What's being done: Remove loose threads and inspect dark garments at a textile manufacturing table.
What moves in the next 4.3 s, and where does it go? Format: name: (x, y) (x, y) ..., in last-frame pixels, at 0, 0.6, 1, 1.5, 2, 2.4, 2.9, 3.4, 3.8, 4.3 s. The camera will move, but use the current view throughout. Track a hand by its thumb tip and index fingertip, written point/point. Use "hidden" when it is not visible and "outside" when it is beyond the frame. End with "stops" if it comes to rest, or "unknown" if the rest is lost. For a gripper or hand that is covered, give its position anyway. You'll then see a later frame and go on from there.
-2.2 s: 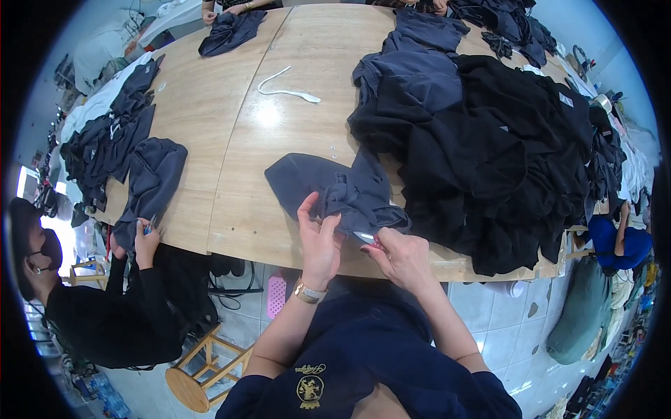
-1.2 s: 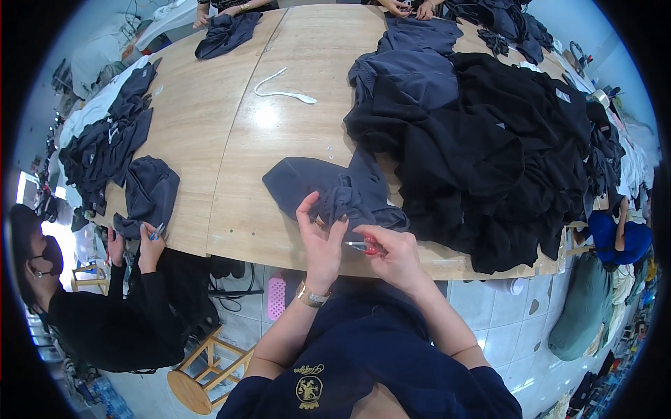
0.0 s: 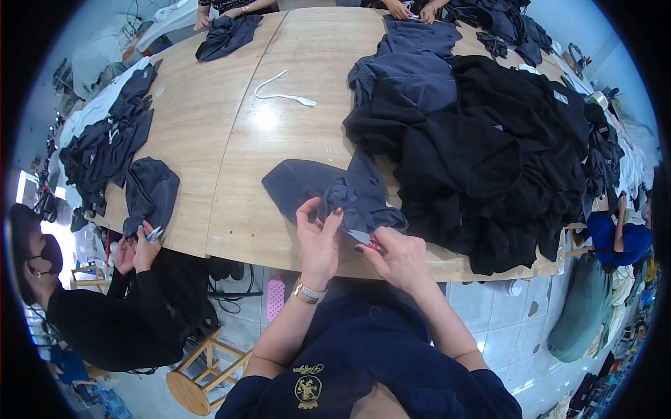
slate gray shorts: (335, 197) (336, 200) (334, 200) (331, 201) (327, 203) (325, 198) (326, 201) (333, 212) stops
red-handled thread snips: (367, 240) (412, 208) (376, 229) (367, 224) (365, 194) (342, 208) (376, 205) (416, 219) (408, 213) (402, 229)
left hand: (336, 213)/(317, 199) (316, 210)/(310, 201) (314, 212)/(311, 202) (298, 209)/(315, 203) (310, 221)/(320, 210) (329, 233)/(316, 207) (336, 241)/(309, 201) (307, 231)/(299, 216) (318, 230)/(313, 216) (300, 253)/(302, 239)
right hand: (361, 249)/(379, 246) (391, 213)/(406, 219) (358, 230)/(369, 228) (350, 228)/(361, 222) (353, 205)/(359, 197) (341, 216)/(346, 207) (360, 208)/(369, 202) (405, 224)/(413, 220) (395, 223)/(404, 217) (390, 254)/(398, 228)

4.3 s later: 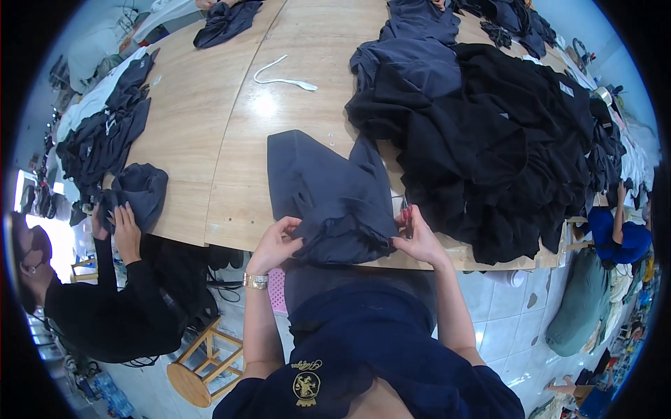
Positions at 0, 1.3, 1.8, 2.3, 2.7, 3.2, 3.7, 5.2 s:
slate gray shorts: (331, 201) (319, 196) (314, 187) (333, 182) (319, 195) (313, 197) (324, 200) (325, 209)
red-handled thread snips: (405, 215) (404, 192) (368, 209) (473, 171) (419, 197) (394, 194) (431, 194) (415, 214)
left hand: (299, 239)/(302, 225) (277, 219)/(285, 218) (348, 232)/(334, 203) (261, 168)/(252, 156) (361, 223)/(358, 236) (333, 220)/(348, 219) (306, 207)/(301, 209) (276, 212)/(264, 204)
right hand: (392, 240)/(400, 214) (377, 203)/(398, 194) (352, 232)/(365, 216) (435, 185)/(452, 174) (395, 220)/(406, 210) (368, 206)/(381, 206) (396, 212)/(415, 208) (405, 223)/(411, 218)

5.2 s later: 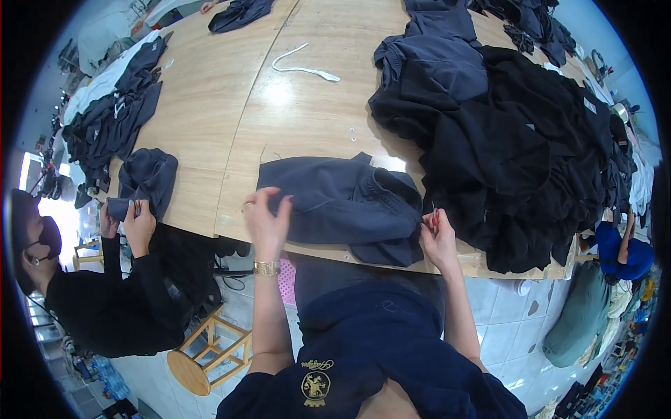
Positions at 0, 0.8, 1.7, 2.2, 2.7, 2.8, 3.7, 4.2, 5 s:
slate gray shorts: (344, 206) (346, 200) (346, 201) (346, 201) (346, 201) (346, 200) (348, 208) (350, 208) (366, 205)
red-handled thread snips: (434, 218) (377, 217) (367, 222) (369, 220) (378, 211) (374, 212) (394, 196) (415, 201) (414, 209)
left hand: (293, 206)/(280, 197) (342, 215)/(340, 209) (344, 217)/(343, 209) (344, 218)/(343, 209) (347, 216)/(343, 210) (348, 214)/(344, 212) (328, 213)/(314, 199) (322, 215)/(317, 223) (324, 200)/(331, 190)
right hand: (423, 226)/(429, 221) (370, 226)/(389, 226) (365, 231)/(385, 229) (367, 231)/(387, 230) (369, 224)/(385, 222) (368, 224)/(382, 222) (379, 199)/(385, 202) (395, 193)/(404, 186) (397, 215)/(394, 212)

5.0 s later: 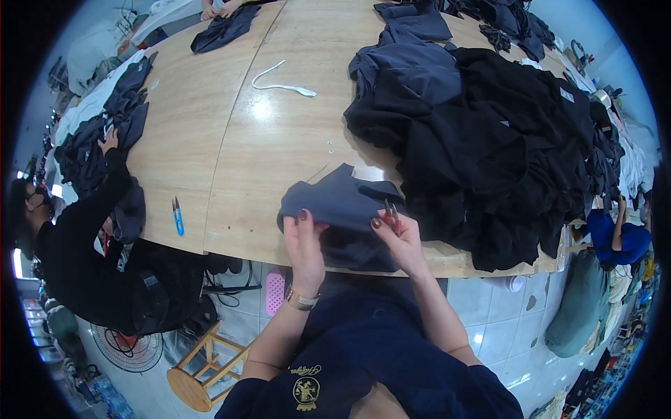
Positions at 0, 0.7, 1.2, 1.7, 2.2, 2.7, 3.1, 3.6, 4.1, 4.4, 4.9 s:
red-handled thread snips: (391, 216) (416, 226) (376, 222) (370, 224) (360, 226) (360, 227) (379, 212) (387, 204) (360, 225) stops
left hand: (303, 212)/(310, 202) (313, 207)/(335, 199) (331, 226)/(339, 213) (327, 219)/(336, 206) (327, 220)/(332, 206) (326, 220)/(329, 205) (327, 221)/(331, 206) (323, 219)/(335, 207) (317, 217)/(332, 211) (320, 218)/(332, 209) (323, 219)/(332, 210)
right hand: (374, 222)/(372, 220) (400, 225)/(399, 223) (360, 221)/(363, 221) (365, 230)/(375, 227) (358, 233)/(371, 228) (353, 238)/(367, 231) (363, 221)/(375, 216) (375, 207)/(382, 206) (354, 233)/(370, 228) stops

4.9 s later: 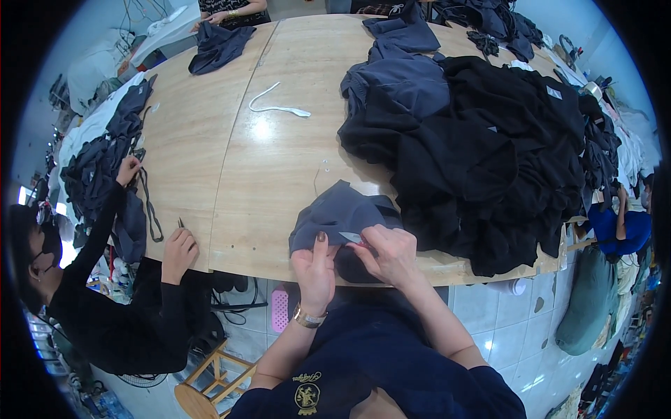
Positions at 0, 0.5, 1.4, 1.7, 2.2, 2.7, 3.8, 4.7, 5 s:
red-handled thread snips: (355, 239) (357, 237) (362, 228) (358, 235) (363, 232) (385, 211) (411, 200) (362, 233) (360, 237)
left hand: (321, 234)/(329, 225) (316, 233)/(326, 224) (316, 233)/(326, 222) (313, 232)/(326, 223) (313, 233)/(327, 224) (328, 243)/(312, 217) (313, 223)/(319, 221) stops
right hand: (351, 247)/(367, 242) (352, 244)/(369, 241) (354, 236)/(366, 235) (353, 242)/(365, 237) (352, 239)/(366, 234) (362, 222)/(376, 222) (377, 210)/(396, 210) (355, 243)/(371, 241) (355, 245)/(374, 240)

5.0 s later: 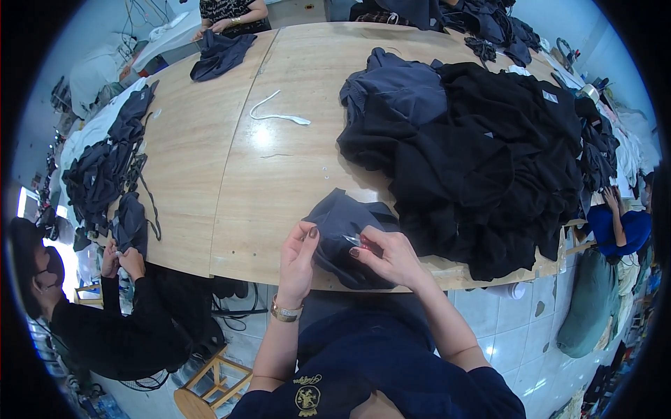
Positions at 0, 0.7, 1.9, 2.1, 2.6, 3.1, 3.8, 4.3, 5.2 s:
red-handled thread snips: (359, 243) (356, 249) (355, 239) (355, 238) (346, 256) (371, 242) (357, 235) stops
left hand: (315, 231)/(319, 231) (316, 227)/(320, 229) (316, 225)/(321, 225) (316, 225)/(321, 225) (317, 225)/(322, 222) (311, 223)/(317, 221) (321, 228)/(323, 220) (321, 227)/(322, 220) (324, 225)/(325, 209)
right hand: (353, 251)/(373, 246) (354, 258)/(370, 249) (350, 249)/(370, 241) (351, 249)/(371, 241) (349, 251)/(345, 240) (356, 256)/(369, 244) (360, 242)/(372, 234) (361, 241)/(373, 233) (347, 239)/(358, 232)

